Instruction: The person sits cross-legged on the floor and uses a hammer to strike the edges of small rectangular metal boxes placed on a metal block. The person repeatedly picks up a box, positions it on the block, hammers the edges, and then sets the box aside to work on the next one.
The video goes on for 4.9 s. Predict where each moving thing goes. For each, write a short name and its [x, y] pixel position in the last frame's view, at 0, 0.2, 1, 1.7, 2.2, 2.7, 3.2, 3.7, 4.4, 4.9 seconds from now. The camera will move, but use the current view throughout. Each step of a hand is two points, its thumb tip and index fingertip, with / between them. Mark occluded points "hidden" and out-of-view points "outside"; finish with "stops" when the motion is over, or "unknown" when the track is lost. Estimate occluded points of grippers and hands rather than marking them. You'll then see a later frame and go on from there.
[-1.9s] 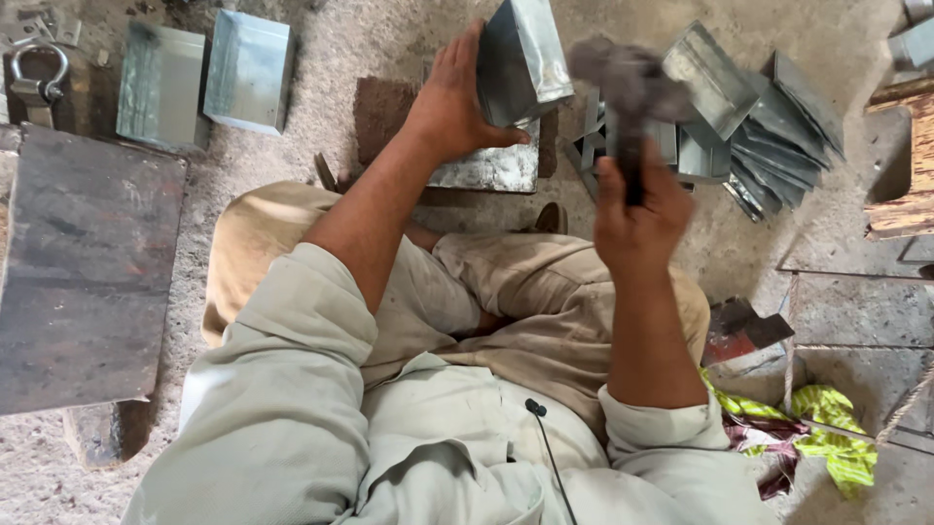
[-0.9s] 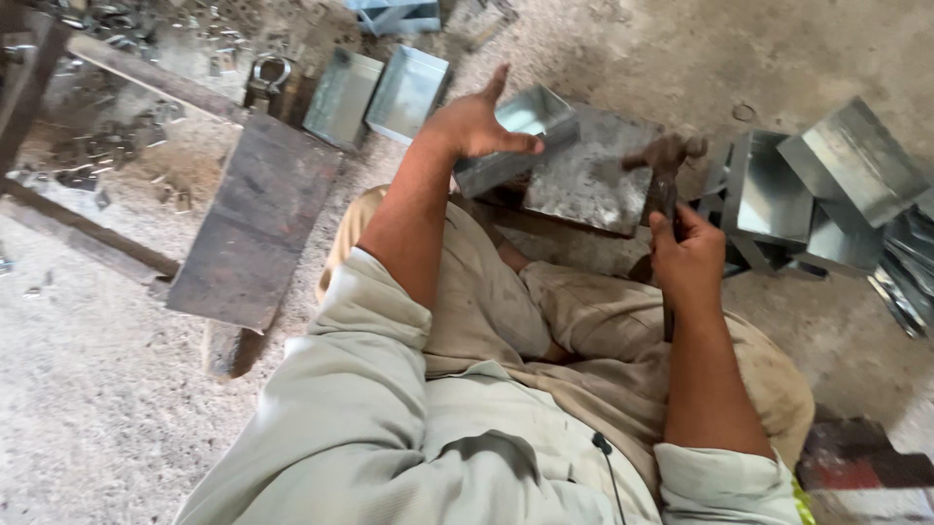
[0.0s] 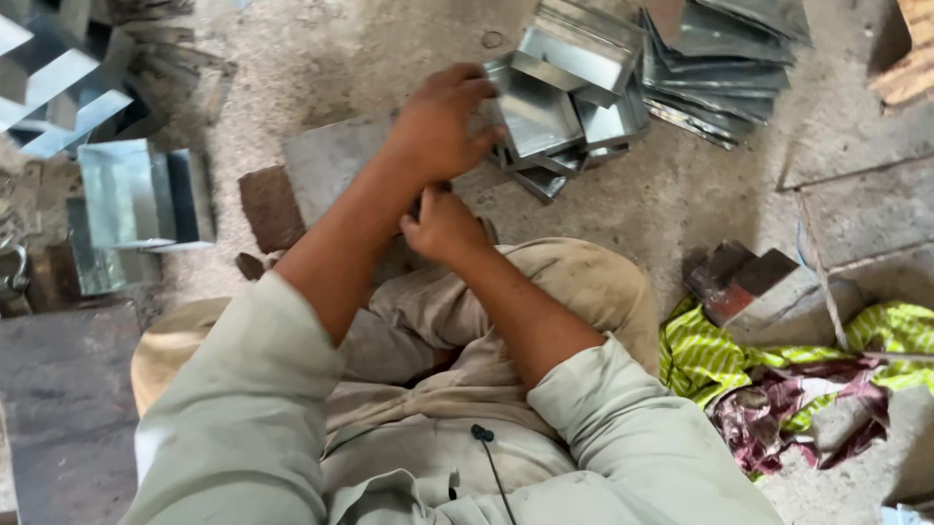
ball-peen hammer: [397, 177] [392, 180] [401, 192] [480, 143] [508, 96] [432, 143] [632, 183] [434, 124] [426, 159] [419, 150]
sheet-metal box with black mark: [581, 47] [581, 47] [284, 55] [327, 180] [336, 191] [344, 197] [319, 169] [314, 163] [312, 163] [307, 159]
left hand: [490, 134]/[487, 79] [556, 105]/[573, 36] [249, 80]/[270, 73] [350, 225]/[331, 185] [350, 237]/[322, 139] [359, 217]/[319, 138] [327, 155]/[333, 138] [323, 146]/[328, 135] [326, 145]/[328, 133] [330, 147]/[325, 125]
right hand: [400, 217]/[426, 172] [399, 216]/[422, 175] [403, 217]/[423, 185] [468, 167]/[470, 166] [481, 144]/[495, 113] [438, 174]/[441, 140] [636, 131]/[647, 126] [442, 161]/[448, 127] [431, 182]/[441, 160] [443, 173]/[446, 159]

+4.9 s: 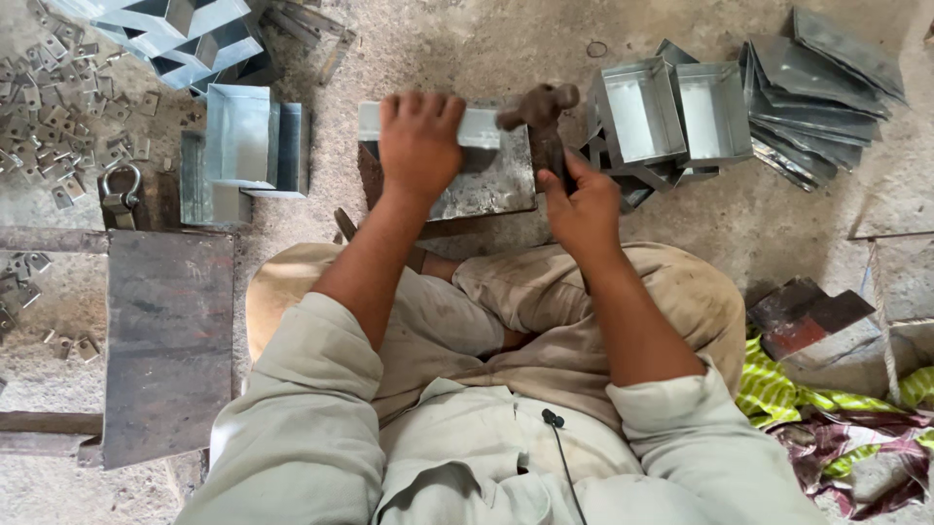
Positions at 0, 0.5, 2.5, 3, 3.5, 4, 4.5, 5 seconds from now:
ball-peen hammer: [546, 141] [540, 137] [555, 146] [532, 151] [825, 246] [600, 112] [595, 135] [584, 140]
sheet-metal box with black mark: [432, 131] [428, 130] [414, 177] [411, 184] [467, 102] [468, 93] [431, 151] [413, 162]
left hand: [457, 124]/[457, 102] [449, 122]/[454, 105] [422, 165]/[389, 123] [425, 185]/[384, 109] [477, 174]/[420, 67] [481, 169]/[420, 66] [474, 150]/[404, 90] [396, 179]/[358, 123]
right hand: [564, 168]/[569, 155] [554, 161]/[560, 151] [592, 176]/[593, 157] [535, 179]/[546, 164] [900, 222]/[865, 211] [567, 164]/[582, 148] [589, 156]/[587, 159] [581, 164]/[579, 165]

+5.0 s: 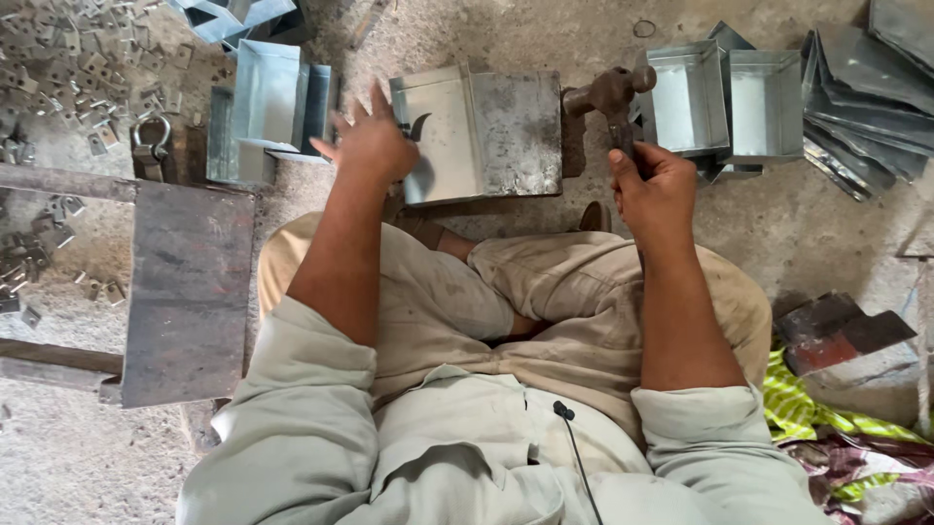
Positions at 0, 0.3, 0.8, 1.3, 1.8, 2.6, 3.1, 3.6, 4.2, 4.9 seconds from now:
ball-peen hammer: [619, 124] [622, 123] [860, 165] [619, 105] [629, 115] [845, 201] [572, 122] [838, 240] [599, 141] [556, 159]
sheet-metal box with black mark: [436, 134] [461, 112] [465, 134] [463, 133] [463, 139] [445, 152] [443, 154] [493, 75] [459, 69] [401, 113]
left hand: [418, 151]/[384, 89] [423, 107]/[435, 74] [467, 118]/[477, 107] [468, 119]/[478, 107] [478, 159]/[465, 77] [455, 139]/[424, 96] [454, 142]/[422, 98] [498, 160]/[438, 42] [456, 137]/[400, 28] [498, 99]/[489, 53]
right hand: [612, 149]/[610, 150] [614, 151]/[614, 153] [775, 150]/[775, 141] [595, 149]/[609, 132] [622, 153]/[642, 143] [806, 203]/[804, 158] [566, 156]/[578, 140] [900, 216]/[859, 200] [588, 161]/[591, 177] [544, 194]/[568, 183]

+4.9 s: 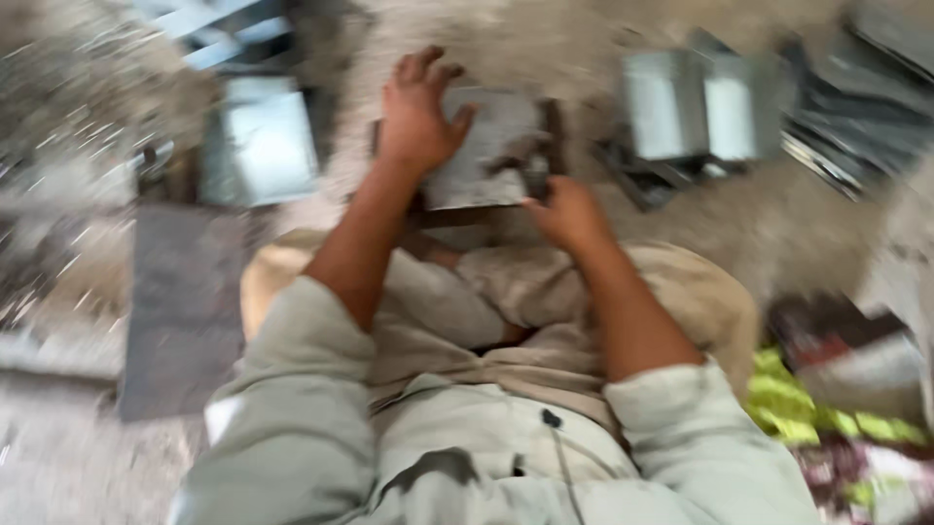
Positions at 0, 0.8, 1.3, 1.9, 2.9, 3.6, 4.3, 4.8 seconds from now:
ball-peen hammer: [531, 168] [554, 160] [568, 156] [704, 117] [591, 114] [606, 111] [789, 72] [541, 38]
sheet-metal box with black mark: [379, 127] [323, 171] stops
rectangular sheet-metal box: [664, 105] [643, 40] [442, 149] [448, 129] [446, 124] [437, 115] [503, 114] [515, 118]
left hand: [469, 112]/[459, 69] [641, 93]/[636, 84] [496, 176]/[480, 151] [461, 125]/[473, 114] [463, 116]/[471, 109] [457, 111]/[468, 100] [467, 114]/[463, 99] [480, 114]/[472, 94]
right hand: [520, 202]/[545, 191] [511, 195]/[522, 197] [555, 178]/[565, 180] [667, 168]/[678, 167] [587, 161]/[600, 145] [588, 159]/[596, 144] [699, 101]/[715, 93] [541, 101]/[551, 78]

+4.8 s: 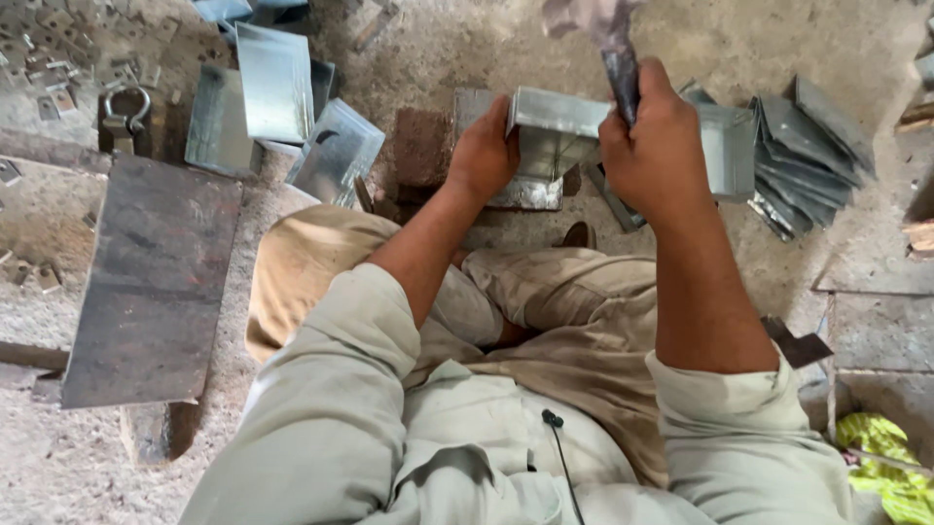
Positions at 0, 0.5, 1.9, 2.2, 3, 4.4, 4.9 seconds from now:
ball-peen hammer: [617, 61] [671, 150] [761, 152] [666, 132] [615, 162] [603, 128] [597, 157]
rectangular sheet-metal box: [558, 131] [510, 160] [508, 104] [506, 101] [467, 147] [467, 130] [458, 125]
left hand: [513, 124]/[509, 105] [486, 122]/[491, 112] [521, 166]/[473, 68] [517, 165]/[470, 71] [482, 179]/[496, 108] [489, 121]/[498, 116] [506, 125]/[478, 75]
right hand: [606, 118]/[618, 98] [635, 182]/[643, 172] [728, 194]/[719, 183] [650, 186]/[646, 166] [610, 177]/[597, 186] [598, 164]/[601, 153] [593, 180]/[587, 182]

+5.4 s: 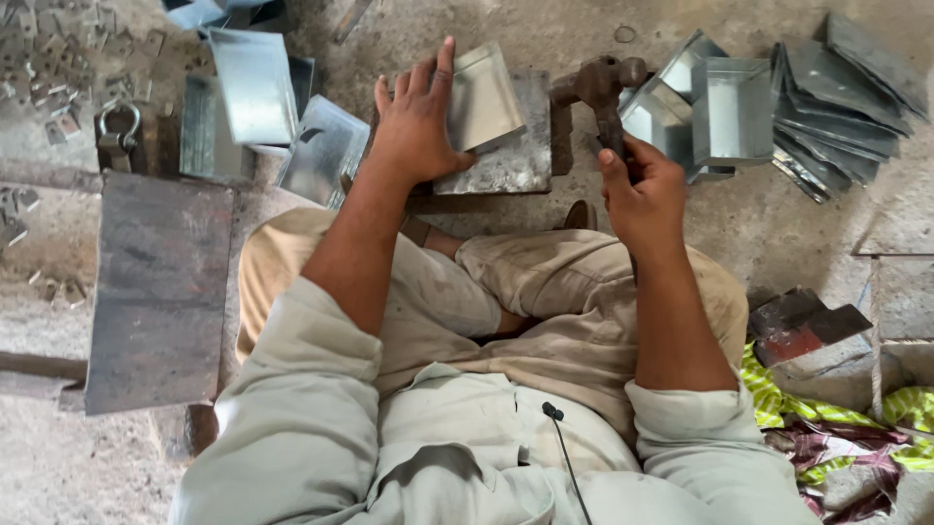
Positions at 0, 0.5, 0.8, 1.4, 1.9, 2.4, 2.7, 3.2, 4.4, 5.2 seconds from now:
ball-peen hammer: [607, 117] [810, 256] [660, 117] [637, 103] [554, 108] [542, 144] [633, 114] [597, 124] [464, 134] [538, 170]
rectangular sheet-metal box: [467, 105] [474, 91] [471, 96] [444, 119] [447, 120] [456, 114] [479, 93] [443, 84] [436, 79] [436, 79]
rectangular sheet-metal box: [733, 111] [733, 111] [733, 111] [733, 111] [733, 111] [733, 111] [733, 111] [733, 111] [733, 111] [543, 78]
left hand: [472, 163]/[440, 40] [505, 156]/[447, 45] [504, 155]/[447, 48] [460, 167]/[443, 57] [459, 172]/[458, 67] [463, 173]/[462, 64] [497, 167]/[431, 46] [493, 150]/[426, 32] [636, 132]/[630, 95] [561, 122]/[544, 112]
right hand: [604, 152]/[605, 145] [740, 195]/[742, 167] [630, 185]/[640, 158] [627, 163]/[636, 137] [565, 158]/[577, 137] [557, 179]/[563, 170] [623, 153]/[617, 154] [596, 165]/[591, 170] [468, 193]/[483, 184] [518, 188]/[524, 193]

